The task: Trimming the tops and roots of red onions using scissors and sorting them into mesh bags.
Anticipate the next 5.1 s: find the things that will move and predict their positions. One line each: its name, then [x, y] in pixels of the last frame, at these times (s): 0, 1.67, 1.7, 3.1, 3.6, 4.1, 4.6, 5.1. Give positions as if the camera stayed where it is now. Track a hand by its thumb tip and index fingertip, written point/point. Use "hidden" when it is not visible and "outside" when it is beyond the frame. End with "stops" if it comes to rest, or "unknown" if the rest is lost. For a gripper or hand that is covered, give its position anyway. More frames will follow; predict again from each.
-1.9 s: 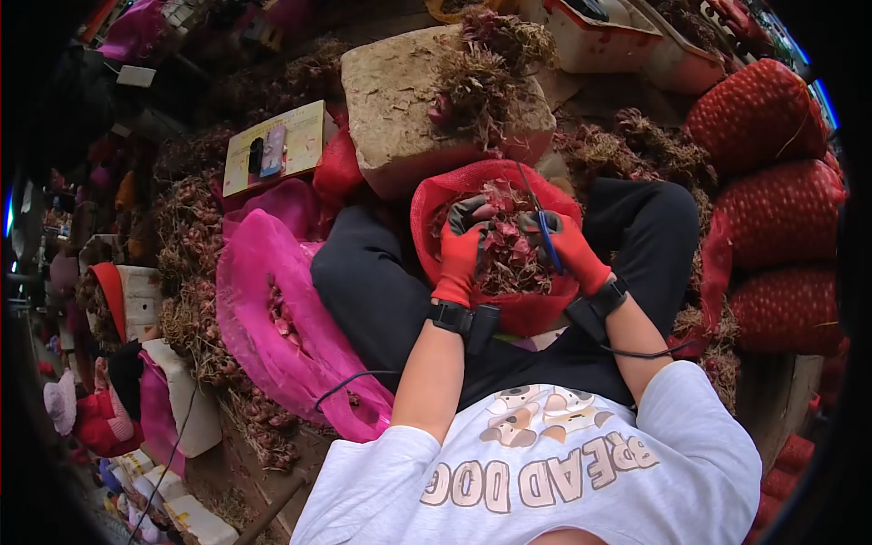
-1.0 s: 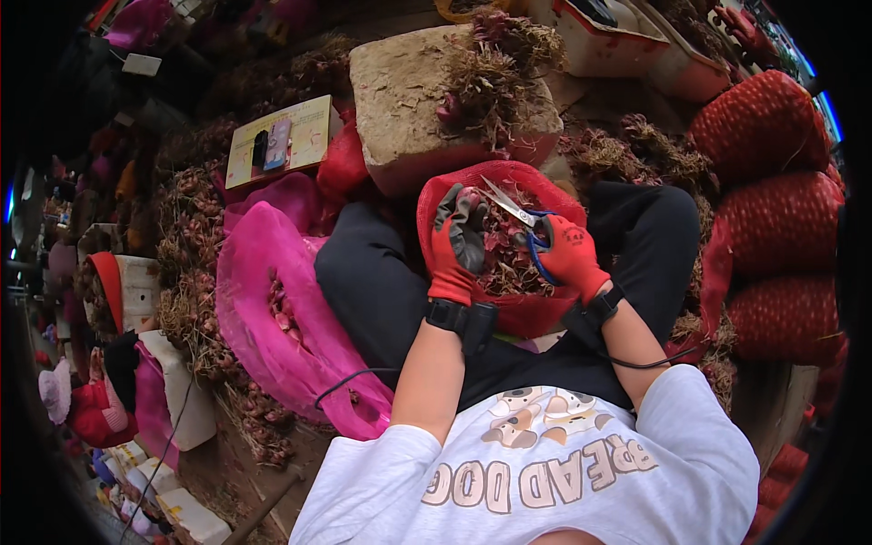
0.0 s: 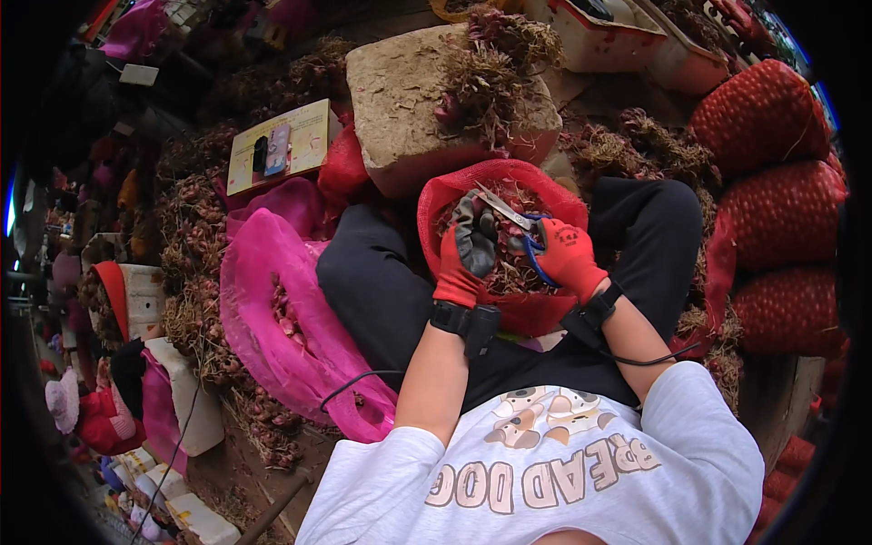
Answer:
blue-handled scissors: [525, 223] [533, 211] [533, 211] [541, 203] [554, 185] [578, 173] [546, 191] [566, 182]
small red onion: [481, 207] [513, 215] [513, 214] [509, 217] [528, 214] [548, 202] [516, 227] [539, 211]
left hand: [476, 209]/[477, 196] [506, 221]/[513, 209] [505, 222]/[512, 210] [488, 222]/[500, 220] [499, 223]/[507, 226] [528, 249]/[527, 237] [512, 238]/[505, 228] [529, 233]/[518, 217]
right hand: [527, 238]/[542, 231] [523, 228]/[526, 215] [522, 228]/[525, 215] [523, 225]/[525, 210] [545, 196]/[542, 207] [562, 193]/[558, 199] [533, 217]/[522, 214] [547, 201]/[542, 203]

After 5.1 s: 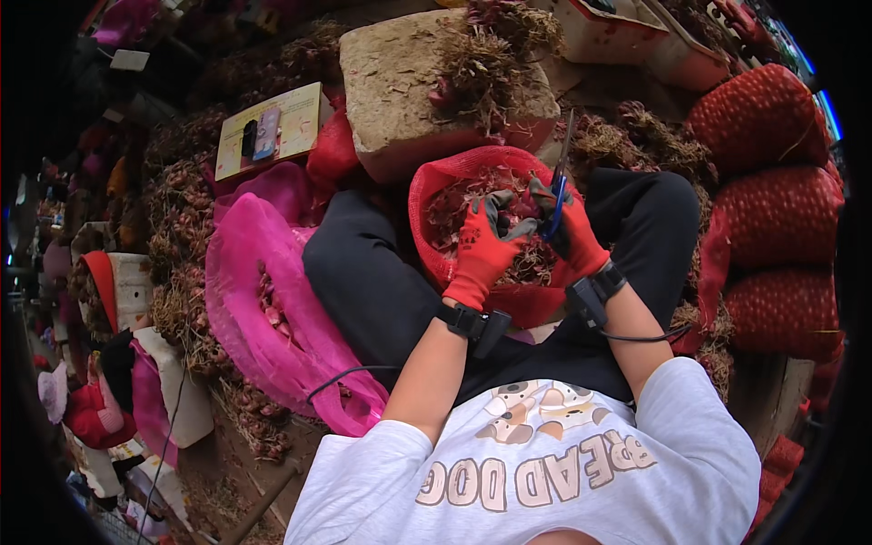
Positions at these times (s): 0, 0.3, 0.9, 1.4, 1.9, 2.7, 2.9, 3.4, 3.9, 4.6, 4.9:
blue-handled scissors: [561, 172] [558, 175] [543, 187] [537, 185] [543, 182] [535, 183] [555, 175] [542, 187] [549, 211] [554, 201] [519, 200]
small red onion: [533, 200] [524, 202] [510, 210] [521, 208] [526, 205] [516, 203] [518, 199] [510, 198] [488, 206] [498, 208] [510, 220]
left hand: [522, 223]/[510, 206] [513, 223]/[511, 210] [520, 230]/[515, 206] [511, 233]/[504, 224] [512, 233]/[512, 213] [504, 224]/[502, 217] [512, 228]/[507, 226] [511, 215]/[507, 187] [498, 219]/[495, 208] [505, 220]/[508, 206] [505, 211]/[516, 209]
right hand: [541, 190]/[536, 192] [544, 194]/[529, 186] [526, 207]/[521, 199] [524, 207]/[519, 200] [532, 198]/[526, 196] [519, 201]/[518, 198] [537, 194]/[526, 200] [532, 207]/[519, 207] [568, 229]/[574, 209] [552, 224]/[554, 211] [521, 226]/[518, 221]

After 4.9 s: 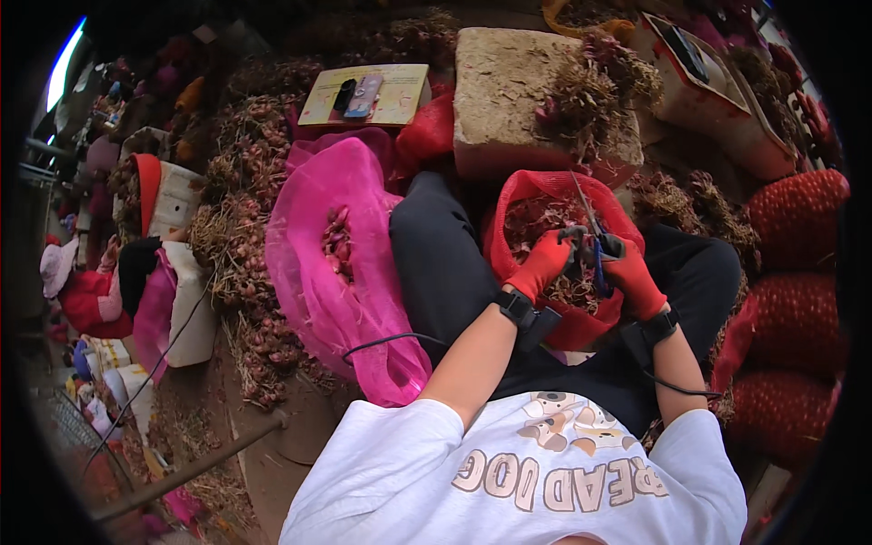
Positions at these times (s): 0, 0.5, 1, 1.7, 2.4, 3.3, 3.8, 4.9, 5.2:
blue-handled scissors: [594, 229] [410, 198] [568, 152] [621, 159] [641, 141] [622, 168] [593, 215] stops
pink mesh bag: [338, 262] [338, 262] [338, 262] [307, 311] [340, 254] stops
red onion cluster with dry tops: [548, 112] [548, 112] [548, 112] [548, 112] [548, 112] [557, 183] [562, 231] [560, 234] [572, 238]
left hand: [575, 236]/[585, 238] [554, 221]/[558, 213] [510, 222]/[481, 188] [227, 408]/[212, 398] [579, 140]/[562, 98] [551, 195]/[548, 185] [563, 252]/[560, 223] [560, 247]/[556, 213] [565, 256]/[569, 218]
right hand: [590, 252]/[588, 248] [409, 238]/[411, 241] [553, 182]/[542, 166] [614, 178]/[606, 176] [643, 163]/[651, 161] [615, 191]/[615, 180] [581, 236]/[575, 233] [586, 229]/[581, 218] [585, 238]/[583, 226]

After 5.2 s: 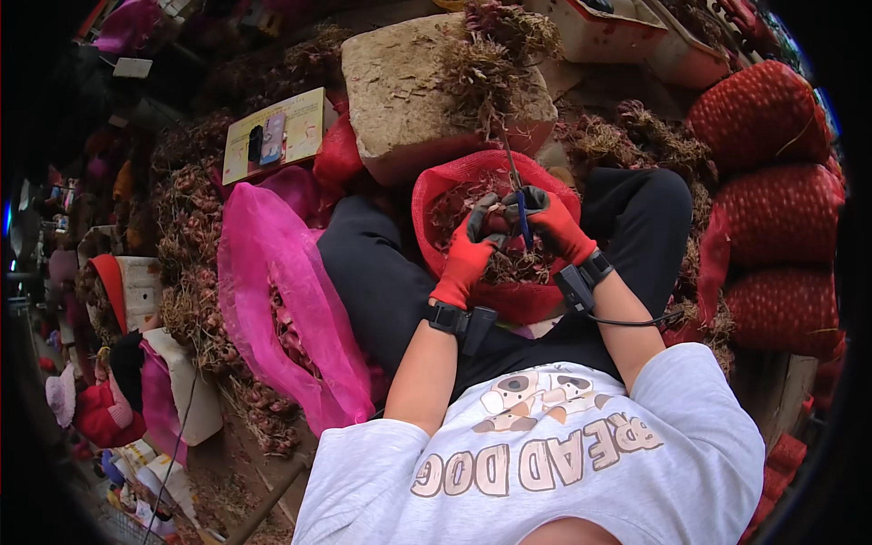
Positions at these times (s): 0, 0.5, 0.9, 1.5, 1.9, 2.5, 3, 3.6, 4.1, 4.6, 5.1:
blue-handled scissors: [518, 188] [517, 186] [514, 175] [542, 168] [513, 187] [525, 179] [529, 212] [525, 229] [524, 240] [517, 231] [520, 233]
red onion cluster with dry tops: [499, 218] [486, 215] [492, 218] [474, 212] [486, 220] [466, 217] [469, 214] [471, 213] [469, 212] [464, 211] [472, 218]
left hand: [498, 237]/[492, 198] [492, 225]/[478, 206] [499, 226]/[492, 209] [470, 212]/[466, 200] [497, 227]/[487, 200] [471, 216]/[463, 201] [462, 212]/[458, 195] [473, 213]/[465, 197] [463, 212]/[457, 200] [468, 213]/[460, 200] [477, 220]/[467, 206]
right hand: [511, 215]/[507, 203] [506, 206]/[502, 200] [508, 207]/[501, 196] [528, 194]/[519, 187] [506, 210]/[503, 203] [521, 197]/[525, 194] [543, 234]/[552, 217] [535, 255]/[546, 239] [528, 257]/[528, 254] [523, 253]/[537, 233] [524, 254]/[536, 245]

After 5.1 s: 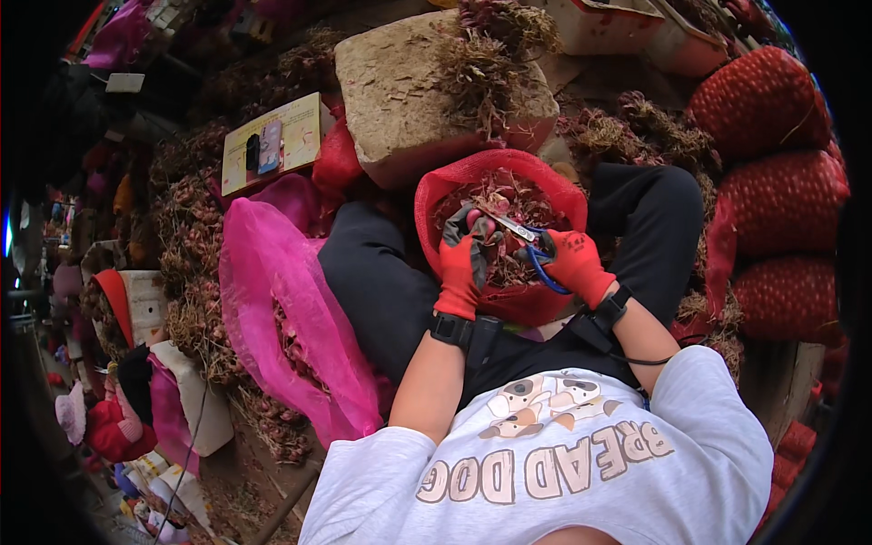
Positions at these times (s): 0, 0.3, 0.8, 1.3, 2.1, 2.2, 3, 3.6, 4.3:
blue-handled scissors: [526, 234] [536, 229] [526, 238] [534, 195] [541, 230] [542, 234] [538, 249] [537, 236] [550, 208]
red onion cluster with dry tops: [477, 221] [474, 217] [470, 217] [504, 227] [475, 216] [476, 217] [493, 222] [487, 223] [514, 224]
left hand: [481, 222]/[471, 209] [477, 225]/[469, 205] [477, 225]/[466, 205] [504, 242]/[501, 217] [461, 213]/[457, 203] [460, 212]/[456, 202] [475, 212]/[474, 202] [476, 216]/[472, 205] [512, 232]/[502, 205]
right hand: [531, 255]/[543, 245] [532, 250]/[542, 245] [528, 260]/[540, 252] [530, 217]/[519, 218] [539, 251]/[551, 235] [542, 258]/[555, 243] [539, 269]/[547, 263] [542, 258]/[556, 246] [530, 242]/[529, 233]

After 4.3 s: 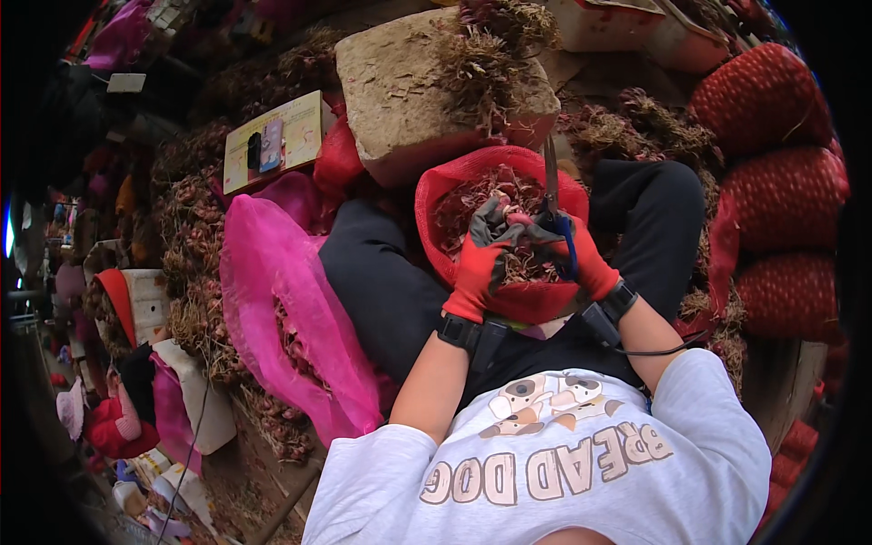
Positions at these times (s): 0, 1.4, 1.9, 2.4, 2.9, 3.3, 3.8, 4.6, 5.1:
blue-handled scissors: [552, 204] [554, 198] [571, 190] [547, 199] [557, 197] [553, 194] [548, 199] [531, 219] [537, 218]
red onion cluster with dry tops: [515, 221] [287, 311] hidden hidden hidden hidden hidden hidden hidden
small red onion with stalk: hidden hidden hidden [511, 215] [518, 217] [523, 216] [522, 221] [475, 197] [489, 196]
left hand: [513, 229]/[503, 201] [267, 327]/[283, 289] [507, 213]/[502, 190] [495, 220]/[506, 220] [482, 212]/[480, 202] [511, 218]/[515, 212] [504, 220]/[509, 211] [463, 202]/[464, 192] [480, 198]/[483, 186]
right hand: [532, 239]/[531, 229] [546, 218]/[535, 216] [564, 206]/[553, 201] [533, 214]/[528, 211] [536, 213]/[533, 203] [540, 218]/[535, 206] [534, 218]/[531, 217] [533, 238]/[547, 224] [536, 239]/[547, 231]

